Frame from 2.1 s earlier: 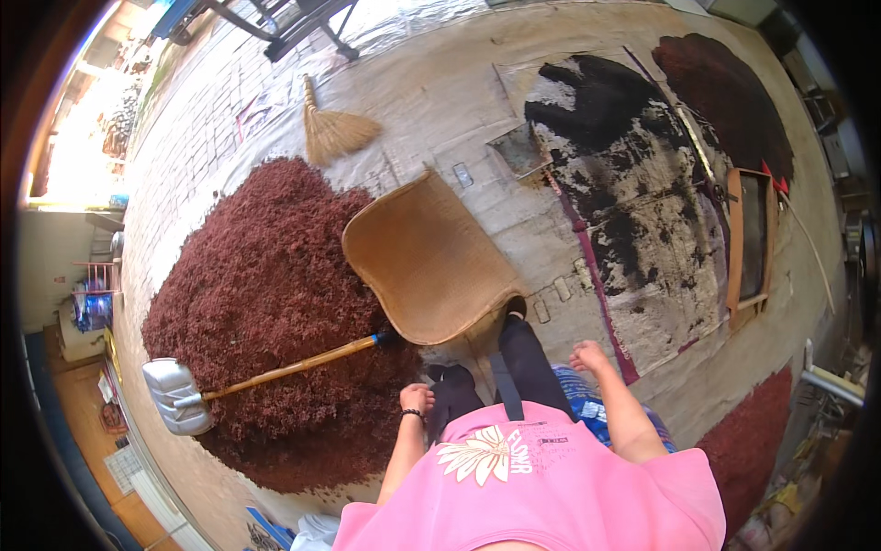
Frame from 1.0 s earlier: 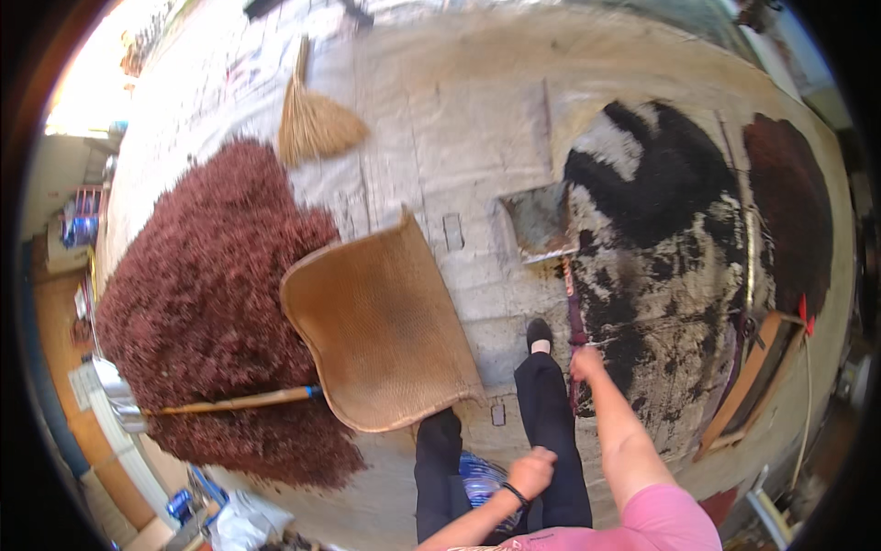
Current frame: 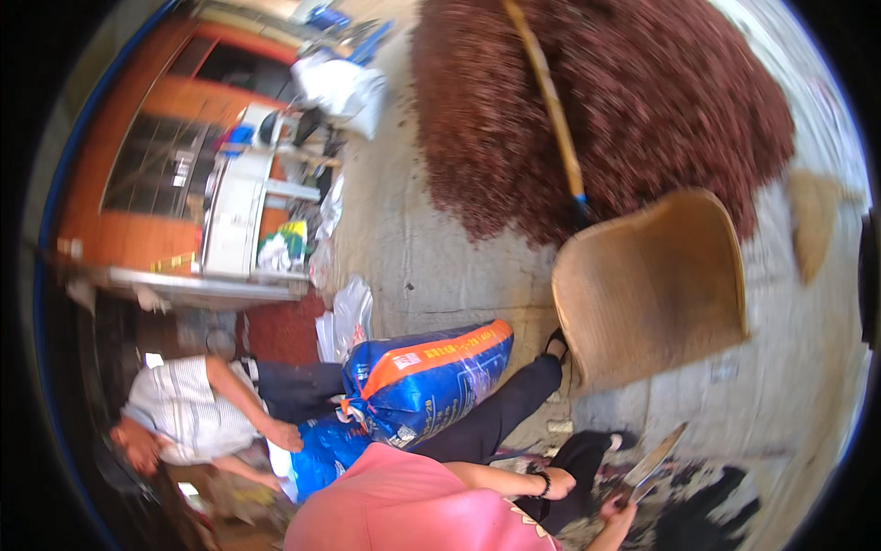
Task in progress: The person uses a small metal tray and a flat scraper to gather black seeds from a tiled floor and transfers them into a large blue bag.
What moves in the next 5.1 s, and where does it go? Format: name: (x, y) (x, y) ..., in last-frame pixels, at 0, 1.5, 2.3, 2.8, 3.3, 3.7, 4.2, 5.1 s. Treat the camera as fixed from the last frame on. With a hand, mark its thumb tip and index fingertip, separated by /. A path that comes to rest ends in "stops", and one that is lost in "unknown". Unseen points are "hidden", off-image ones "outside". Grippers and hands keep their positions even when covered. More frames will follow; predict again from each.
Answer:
small metal scoop tray: (652, 464) (584, 458) (587, 424) (603, 358) (553, 358) (569, 339) (599, 348) (604, 340)
white woven sack with green print: hidden (470, 216) (470, 216) (470, 216) (470, 216) (462, 192) (493, 247) (414, 267)
left hand: (562, 490)/(564, 491) (421, 444)/(416, 446) (431, 399)/(430, 398) (434, 367)/(435, 371) (405, 306)/(381, 289) (401, 250)/(400, 256) (447, 252)/(450, 257) (362, 323)/(360, 321)
right hand: (632, 494)/(624, 489) (593, 484)/(589, 487) (601, 440)/(594, 445) (624, 378)/(618, 385) (581, 405)/(571, 394) (577, 396)/(567, 381) (606, 396)/(599, 392) (616, 381)/(608, 381)

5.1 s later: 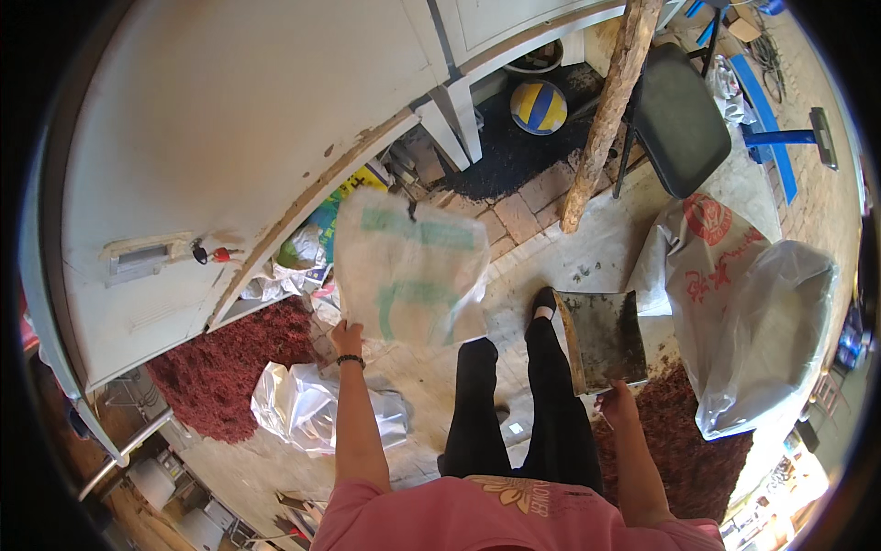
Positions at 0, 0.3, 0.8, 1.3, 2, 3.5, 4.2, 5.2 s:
small metal scoop tray: (602, 339) (576, 331) (538, 336) (548, 358) (579, 337) (599, 330) (584, 295) (523, 218)
white woven sack with green print: (410, 270) (408, 327) (378, 387) stops
long wooden log: (608, 113) (608, 113) (608, 113) (496, 85) (561, 74) (588, 152) stops
yellow and blue volleyball: (538, 107) (538, 107) (538, 107) (538, 107) (538, 107) (538, 107) (478, 163) (449, 174)
left hand: (360, 326)/(357, 324) (377, 375)/(369, 367) (455, 188)/(419, 156) (550, 156)/(530, 131) (602, 111)/(574, 80) (469, 201)/(440, 181) (470, 185)/(455, 181) (424, 183)/(405, 154)
right hand: (615, 380)/(606, 379) (598, 368)/(590, 372) (572, 374)/(567, 378) (571, 400)/(566, 405) (593, 383)/(591, 381) (619, 371)/(618, 373) (610, 334)/(608, 333) (558, 248)/(557, 242)

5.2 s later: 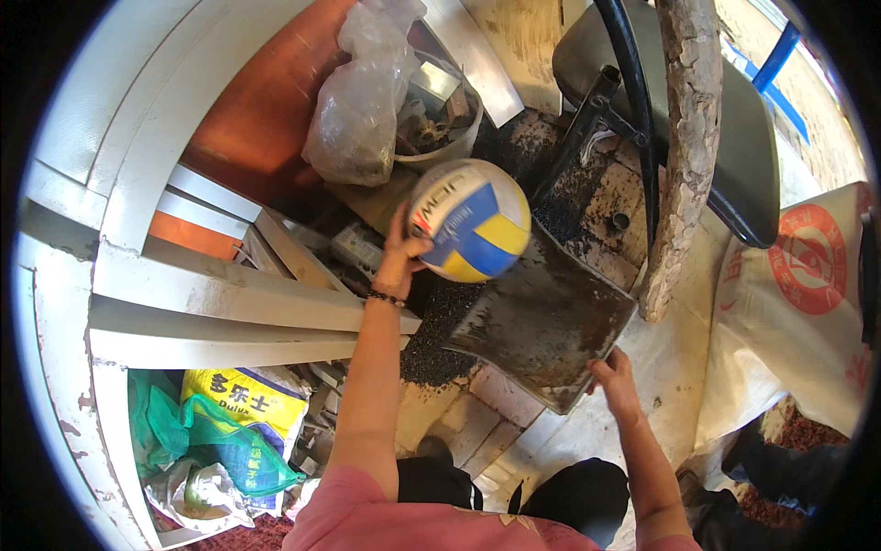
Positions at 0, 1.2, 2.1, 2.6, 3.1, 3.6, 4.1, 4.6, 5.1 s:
small metal scoop tray: (548, 320) (584, 328) (557, 307) (536, 303) (526, 303) (527, 305) (521, 307) (513, 303) (527, 311)
yellow and blue volleyball: (468, 220) (412, 111) (409, 122) stops
left hand: (425, 246)/(408, 207) (431, 159)/(446, 137) (434, 231)/(418, 220) (459, 259)/(450, 252) (445, 284)/(431, 273) (455, 291)/(438, 283) (457, 245)/(445, 234) (509, 288)/(502, 274) (412, 370)/(410, 358)
right hand: (591, 362)/(588, 354) (622, 361)/(619, 366) (594, 334)/(596, 340) (569, 328)/(572, 328) (557, 326)/(563, 327) (560, 329)/(568, 330) (555, 330)/(563, 333) (539, 326)/(543, 329) (574, 342)/(573, 341)

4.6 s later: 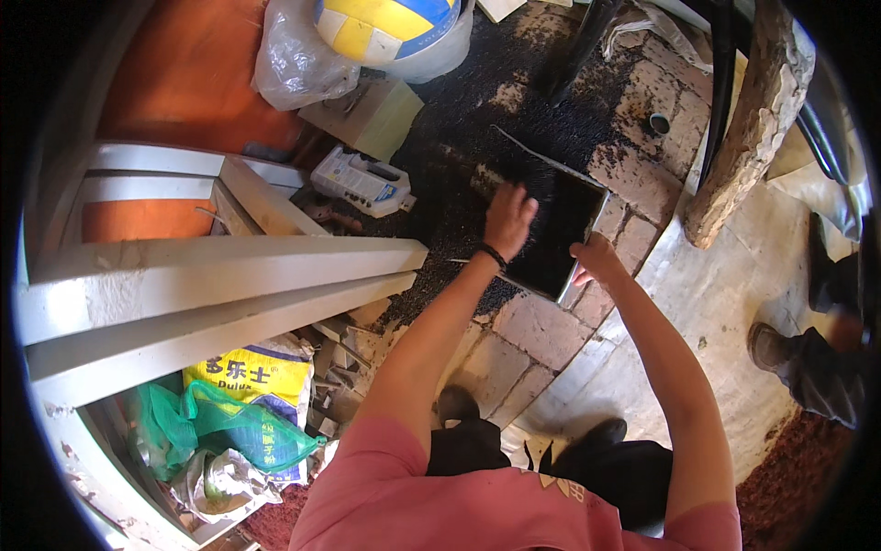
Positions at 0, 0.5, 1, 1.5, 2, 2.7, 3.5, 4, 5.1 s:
small metal scoop tray: (540, 220) (557, 230) (573, 285) (528, 266) (502, 256) (518, 251) (570, 276) (553, 253) (536, 223)
left hand: (533, 202)/(523, 186) (424, 310)/(421, 296) (443, 297)/(415, 288) (455, 287)/(429, 269) (545, 314)/(546, 291) (483, 388)/(485, 384) (440, 335)/(438, 336) (418, 334)/(416, 330) (500, 176)/(493, 161)
right hand: (573, 248)/(577, 251) (614, 268)/(612, 265) (626, 315)/(628, 305) (572, 299)/(580, 295) (555, 286)/(547, 280) (577, 288)/(576, 285) (620, 313)/(616, 311) (607, 285)/(604, 280) (572, 251)/(575, 256)

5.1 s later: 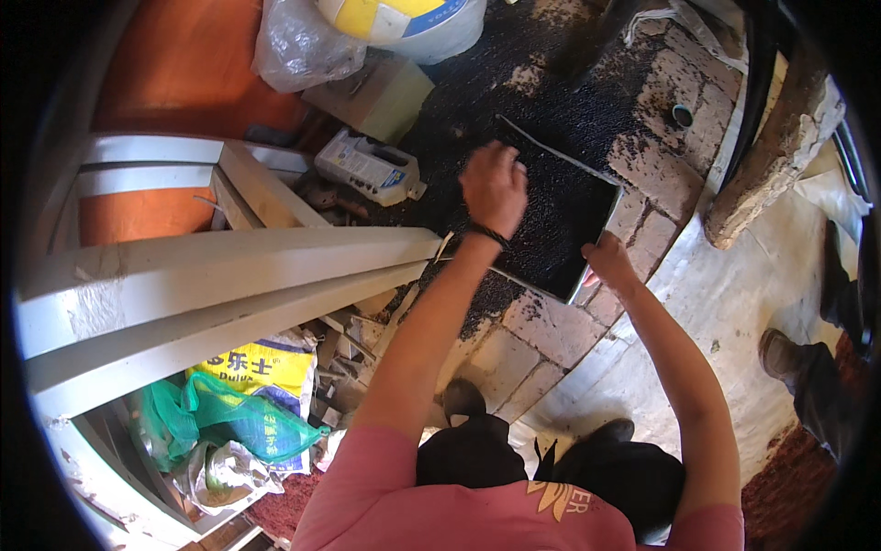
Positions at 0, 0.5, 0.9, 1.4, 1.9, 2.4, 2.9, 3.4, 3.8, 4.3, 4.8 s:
small metal scoop tray: (551, 214) (539, 219) (556, 225) (569, 232) (570, 232) (573, 229) (630, 229) (622, 219) (611, 212) (569, 254) (694, 528)
left hand: (514, 163)/(507, 147) (484, 79)/(472, 59) (512, 129)/(504, 115) (456, 150)/(439, 136) (551, 209)/(534, 186) (494, 188)/(491, 170) (525, 101)/(509, 78) (603, 173)/(599, 148) (605, 210)/(616, 179) (447, 239)/(451, 201) outside
right hand: (588, 244)/(591, 250) (586, 256)/(593, 258) (602, 260)/(606, 259) (621, 263)/(625, 275) (606, 261)/(604, 266) (620, 275)/(614, 267) (668, 281)/(663, 278) (652, 260)/(650, 260) (636, 266)/(630, 260) (613, 345)/(610, 335) outside

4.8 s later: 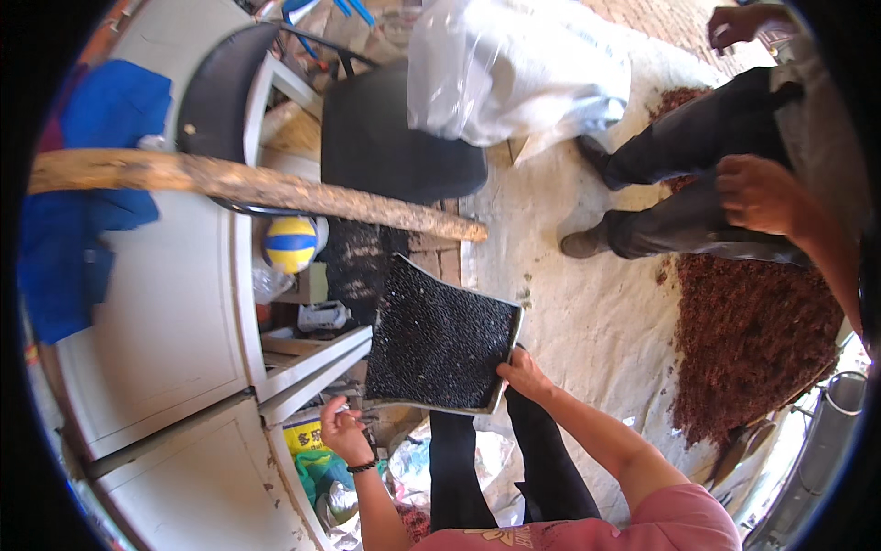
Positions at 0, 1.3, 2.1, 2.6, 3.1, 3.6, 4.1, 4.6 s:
small metal scoop tray: (440, 339) (651, 518) outside outside outside outside outside outside
left hand: (348, 417)/(343, 402) (512, 415)/(517, 414) (681, 475)/(677, 475) (696, 525)/(692, 525) outside outside outside outside
right hand: (501, 367)/(500, 358) outside/(607, 549) outside outside outside outside outside outside

